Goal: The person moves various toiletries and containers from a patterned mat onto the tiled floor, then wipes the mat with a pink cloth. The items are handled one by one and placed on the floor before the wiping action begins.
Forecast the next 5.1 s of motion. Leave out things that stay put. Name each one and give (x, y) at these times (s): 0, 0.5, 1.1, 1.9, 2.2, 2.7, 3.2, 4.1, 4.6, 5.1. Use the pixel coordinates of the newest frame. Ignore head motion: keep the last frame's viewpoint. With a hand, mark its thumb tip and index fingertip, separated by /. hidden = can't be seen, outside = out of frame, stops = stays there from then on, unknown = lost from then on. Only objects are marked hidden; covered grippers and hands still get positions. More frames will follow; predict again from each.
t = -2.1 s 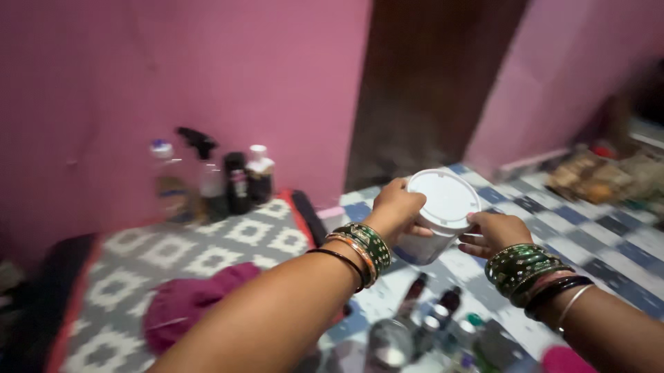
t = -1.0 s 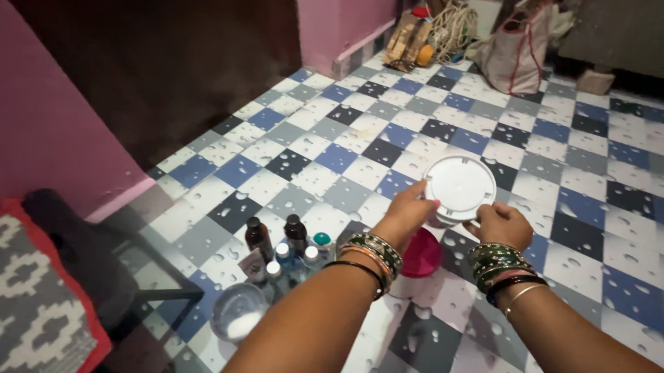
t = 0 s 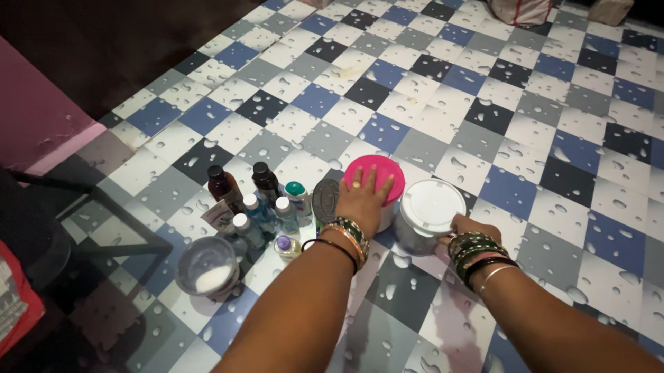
clear tub with white lid: (428, 214) (444, 220) stops
jar with pink lid: (373, 189) (368, 203) stops
clear bottle of yellow liquid with blue cap: outside outside outside outside outside outside outside outside (323, 207) (376, 249)
left hand: (376, 203)/(392, 176) (354, 179)/(362, 135) outside unknown
right hand: (455, 218)/(451, 227) (410, 162)/(432, 140) outside outside outside outside unknown

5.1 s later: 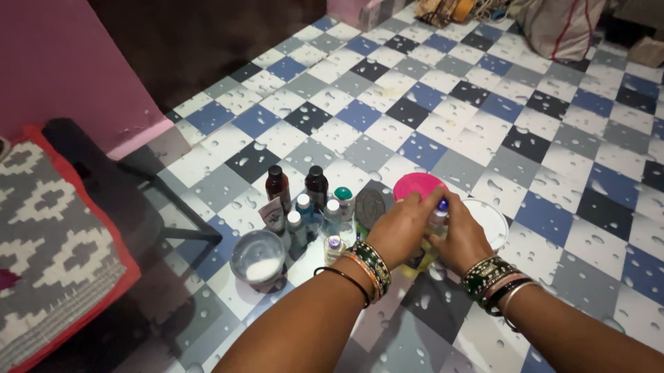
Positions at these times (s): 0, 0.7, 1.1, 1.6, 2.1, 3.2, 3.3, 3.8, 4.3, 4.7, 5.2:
clear bottle of yellow liquid with blue cap: (427, 240) (410, 243) (407, 250) stops
clear spray bottle with black trigger: outside outside outside outside outside outside outside outside outside (119, 125) (232, 137)
left hand: (420, 234)/(439, 187) (401, 207)/(409, 178) (329, 175)/(337, 129) outside outside outside outside outside outside (99, 119)/(60, 79) (223, 146)/(197, 123)
right hand: (425, 234)/(441, 192) (408, 218)/(421, 187) (347, 179)/(356, 134) (35, 172)/outside outside outside outside outside outside (114, 161)/(123, 97) (247, 161)/(243, 127)

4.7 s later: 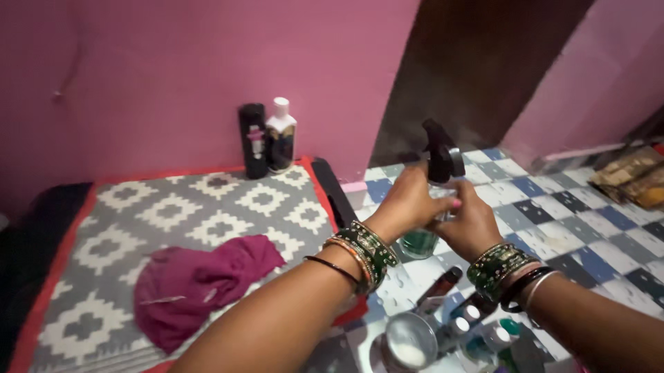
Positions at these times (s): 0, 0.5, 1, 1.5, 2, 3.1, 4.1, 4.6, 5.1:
clear spray bottle with black trigger: (431, 199) (456, 230) (434, 255) (439, 251) (425, 262) stops
black shampoo bottle: (253, 141) (253, 141) (253, 141) (253, 141) (253, 141) (266, 130) (379, 142) (551, 211) (547, 273)
left hand: (459, 202)/(439, 167) (472, 239)/(458, 214) (433, 247)/(435, 235) (443, 246)/(443, 237) (378, 148)/(381, 131) (242, 126)/(243, 98) (382, 150)/(376, 122) (526, 230)/(554, 202) (539, 285)/(558, 267)
right hand: (423, 222)/(448, 185) (464, 254)/(469, 225) (449, 247)/(452, 232) (449, 241)/(455, 228) (382, 177)/(384, 156) (260, 143)/(245, 95) (379, 156)/(377, 121) (545, 218)/(556, 197) (540, 275)/(551, 272)

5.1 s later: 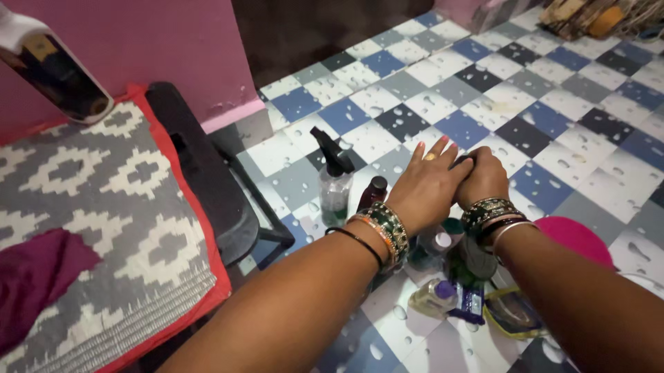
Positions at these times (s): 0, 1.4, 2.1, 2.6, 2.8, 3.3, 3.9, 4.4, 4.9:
black shampoo bottle: (464, 166) (385, 224) stops
white bottle with dark label: (54, 70) (54, 70) (11, 32) (27, 62) (48, 52) (374, 49) (523, 157) (487, 180) (472, 183)
left hand: (448, 188)/(469, 159) (33, 9)/outside outside (6, 69)/outside (31, 70)/outside (379, 83)/(362, 24) (493, 183)/(501, 142) (468, 197)/(479, 166) (465, 190)/(476, 158)
right hand: (457, 168)/(471, 161) (133, 45)/outside (19, 15)/outside outside (17, 43)/outside (377, 40)/(391, 14) (522, 150)/(541, 139) (486, 178)/(497, 164) (478, 173)/(477, 152)

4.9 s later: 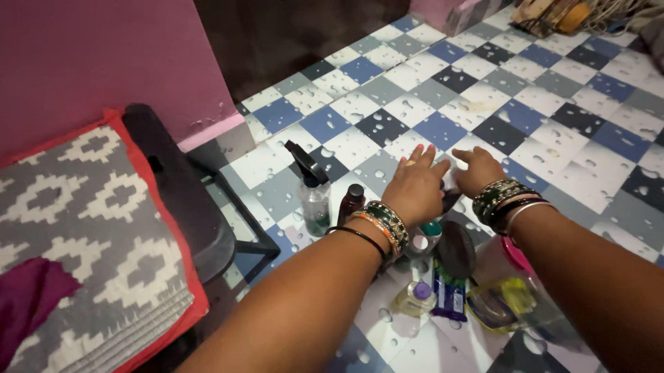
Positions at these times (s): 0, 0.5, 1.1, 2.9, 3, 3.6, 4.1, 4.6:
white bottle with dark label: (452, 182) (483, 266) hidden hidden hidden hidden hidden hidden
magenta cloth: (31, 295) (31, 295) hidden (104, 246) (77, 240) (100, 202) (167, 179) (84, 214)
left hand: (439, 193)/(448, 160) (404, 116)/(434, 33) unknown
right hand: (457, 172)/(454, 151) (444, 98)/(436, 39) unknown

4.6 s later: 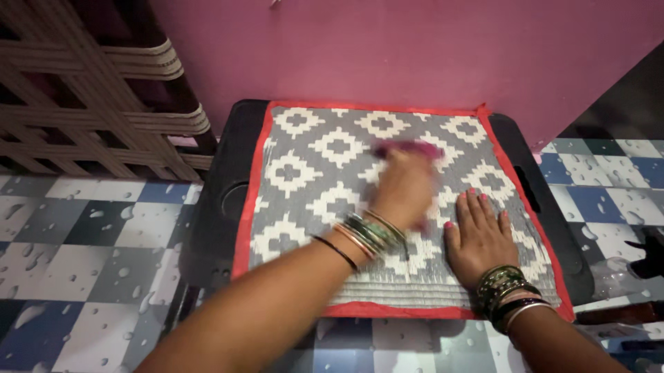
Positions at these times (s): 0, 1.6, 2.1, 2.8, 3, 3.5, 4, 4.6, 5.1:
magenta cloth: (407, 161) (304, 126) (404, 145) (367, 119) (367, 139) (299, 143) (323, 133) (400, 147) (462, 168)
left hand: (421, 178)/(419, 180) (311, 163)/(312, 140) (378, 170)/(381, 161) (351, 152)/(352, 136) (373, 155)/(376, 162) (317, 173)/(316, 164) (318, 155)/(320, 156) (367, 183)/(364, 159) (443, 197)/(463, 180)
right hand: (450, 226)/(465, 194) (455, 223)/(468, 193) (453, 220)/(466, 189) (466, 226)/(478, 195) (461, 221)/(473, 190) (462, 221)/(474, 190) (456, 222)/(469, 190) (460, 222)/(472, 192) (454, 225)/(468, 200)

